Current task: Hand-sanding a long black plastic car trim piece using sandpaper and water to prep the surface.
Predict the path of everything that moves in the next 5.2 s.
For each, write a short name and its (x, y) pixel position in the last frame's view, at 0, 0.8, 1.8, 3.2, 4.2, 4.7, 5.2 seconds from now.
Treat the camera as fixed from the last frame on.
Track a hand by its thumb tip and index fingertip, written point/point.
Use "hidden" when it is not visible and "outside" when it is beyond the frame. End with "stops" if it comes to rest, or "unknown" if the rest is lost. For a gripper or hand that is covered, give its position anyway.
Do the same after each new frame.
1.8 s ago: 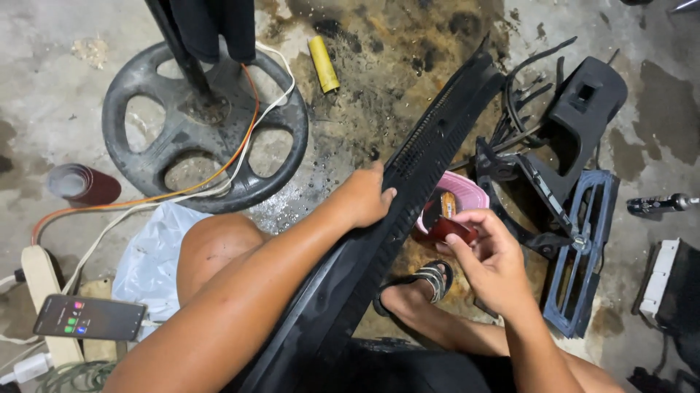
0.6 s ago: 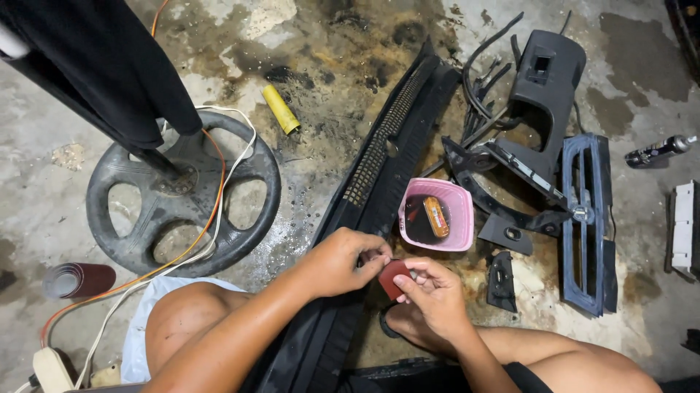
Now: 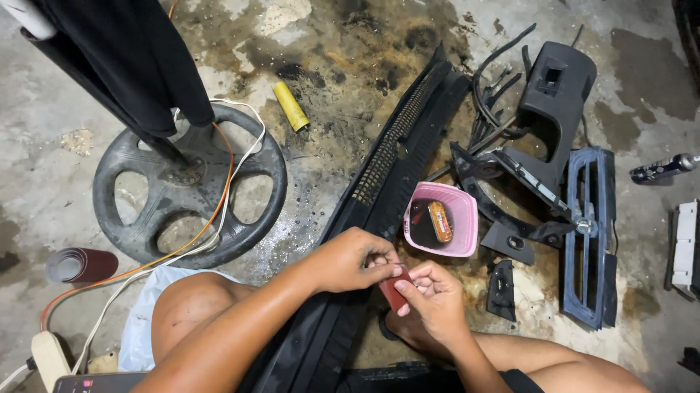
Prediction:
long black plastic car trim: (366, 221) (366, 221) (366, 221) (354, 239) (358, 241) stops
folded red sandpaper piece: (395, 289) (394, 284) (393, 291) (387, 286) (371, 293) (367, 290) (374, 294)
left hand: (393, 274)/(390, 274) (384, 272)/(407, 260) (388, 280)/(395, 274) (347, 230)/(332, 195) (356, 230)/(341, 207) stops
right hand: (402, 288)/(406, 283) (401, 288)/(422, 277) (402, 292)/(400, 281) (385, 292)/(381, 274) (365, 295)/(364, 285) (360, 290)/(357, 280) (370, 299)/(364, 284)

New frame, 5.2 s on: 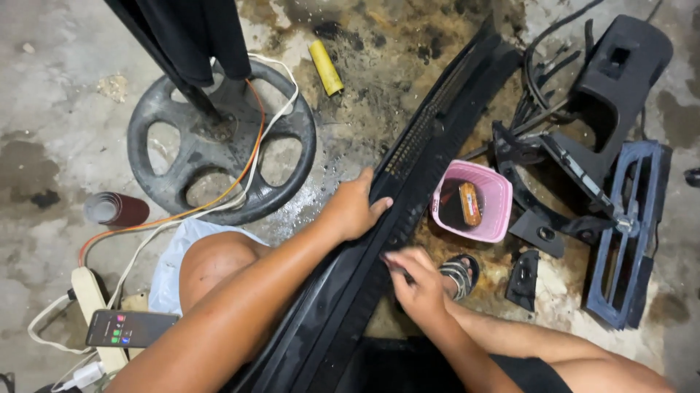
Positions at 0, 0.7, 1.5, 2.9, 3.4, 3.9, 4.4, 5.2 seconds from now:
folded red sandpaper piece: (397, 266) (395, 266) (436, 266) (393, 282) (388, 274) (389, 269) (400, 293) (392, 292)
right hand: (392, 271)/(388, 255) (391, 270)/(388, 255) (442, 255)/(433, 261) (391, 277)/(383, 271) (381, 271)/(375, 262) (375, 262)/(373, 256) (391, 292)/(390, 282) (382, 285)/(379, 278)

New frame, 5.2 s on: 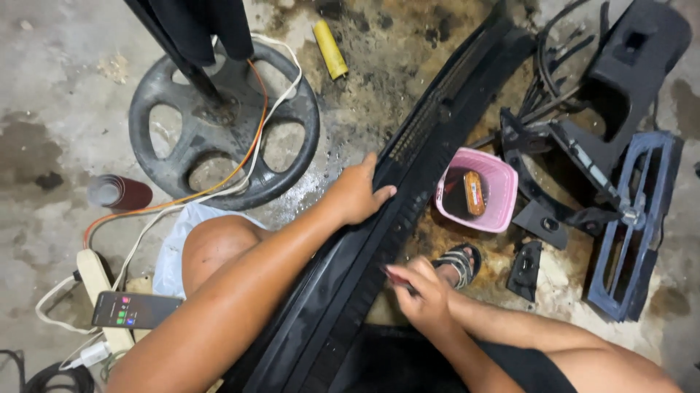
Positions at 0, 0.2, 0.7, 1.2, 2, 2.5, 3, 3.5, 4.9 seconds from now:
long black plastic car trim: (392, 201) (392, 200) (393, 198) (387, 208) (380, 211) (380, 205) (386, 203) stops
folded red sandpaper piece: (398, 281) (448, 239) (449, 233) (453, 233) (452, 219) (446, 203) (468, 192) (430, 223) (405, 237)
left hand: (391, 190)/(374, 166) (392, 190)/(373, 164) (393, 192)/(373, 165) (382, 207)/(360, 174) (388, 209)/(357, 189) (379, 209)/(362, 180) (380, 204)/(365, 184) (383, 205)/(369, 184) (388, 195)/(368, 180)
right hand: (388, 274)/(385, 267) (437, 239)/(440, 236) (445, 224)/(443, 219) (449, 224)/(447, 220) (452, 215)/(452, 207) (447, 211)/(445, 206) (468, 199)/(460, 196) (421, 232)/(422, 219) (404, 238)/(399, 230)

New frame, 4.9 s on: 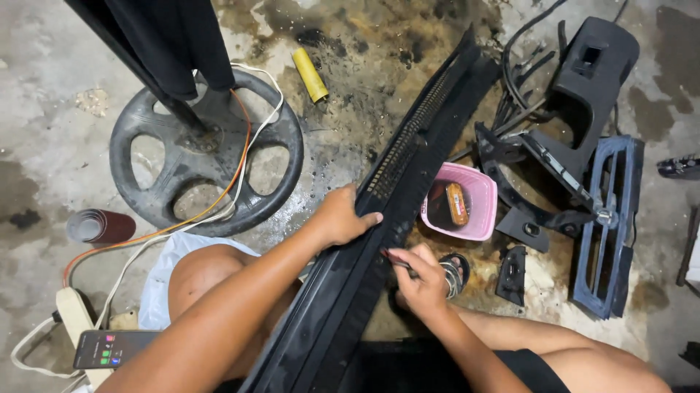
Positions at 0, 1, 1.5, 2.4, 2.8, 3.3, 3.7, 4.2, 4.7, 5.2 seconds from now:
folded red sandpaper piece: (396, 259) (418, 267) (393, 261) (389, 261) (386, 258) (414, 262) (405, 257) (392, 248) (403, 261) (397, 252)
right hand: (394, 260)/(389, 252) (410, 268)/(409, 257) (389, 257)/(384, 249) (386, 259)/(380, 252) (383, 255)/(379, 251) (417, 267)/(412, 260) (402, 259)/(401, 250) (390, 251)/(388, 241) (399, 263)/(398, 254) (394, 255)/(391, 246)

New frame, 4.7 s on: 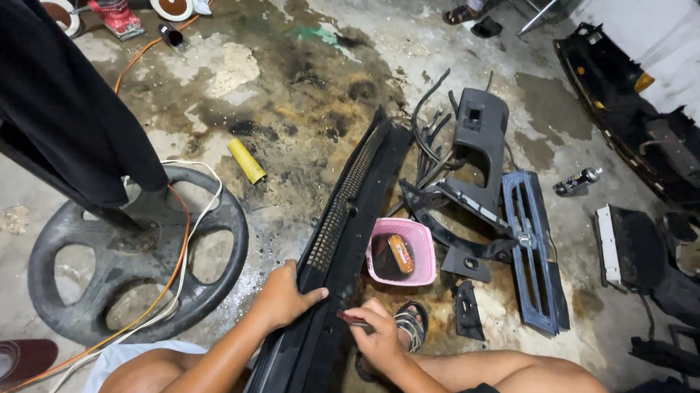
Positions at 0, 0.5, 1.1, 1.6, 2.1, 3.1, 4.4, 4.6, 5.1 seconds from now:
long black plastic car trim: (320, 296) (324, 298) (333, 298) (330, 294) (333, 291) (335, 293) (323, 296) (323, 299) (319, 300)
folded red sandpaper piece: (353, 320) (346, 312) (350, 311) (364, 325) (351, 322) (357, 320) (359, 329) (349, 322) (374, 305)
left hand: (321, 295)/(299, 280) (325, 295)/(303, 281) (334, 292)/(309, 277) (333, 291)/(308, 276) (333, 293)/(313, 278) (332, 294)/(314, 279) (326, 289)/(302, 274) (325, 293)/(300, 279) (323, 280)/(301, 265)
right hand: (350, 323)/(347, 314) (344, 316)/(338, 308) (345, 309)/(342, 304) (358, 321)/(353, 314) (352, 322)/(344, 311) (350, 322)/(343, 311) (352, 328)/(346, 320) (341, 320)/(335, 313) (372, 305)/(368, 296)

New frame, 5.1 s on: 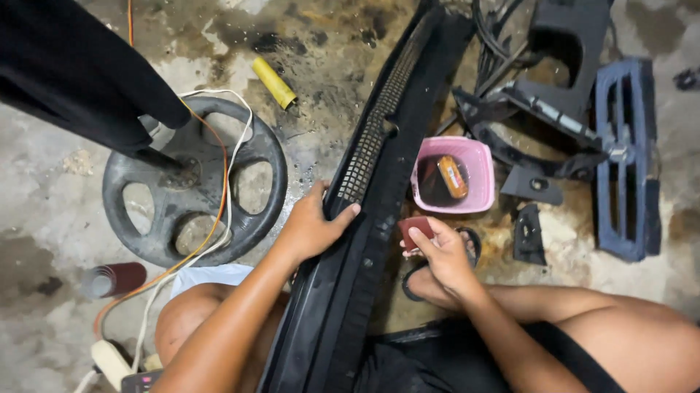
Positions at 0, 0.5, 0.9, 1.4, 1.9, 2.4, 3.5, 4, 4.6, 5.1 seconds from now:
folded red sandpaper piece: (416, 231) (404, 244) (393, 249) (397, 249) (394, 247) (397, 249) (389, 247) (384, 273) (380, 259) (375, 259)
left hand: (355, 208)/(333, 190) (357, 220)/(340, 204) (361, 223)/(336, 211) stops
right hand: (414, 231)/(409, 222) (398, 246)/(396, 238) (376, 248)/(380, 243) (380, 251)/(383, 243) (378, 246)/(392, 249) (387, 254)/(404, 257) (373, 255)/(391, 252) (383, 279)/(378, 265) (386, 270)/(373, 255) (379, 268)/(366, 249)

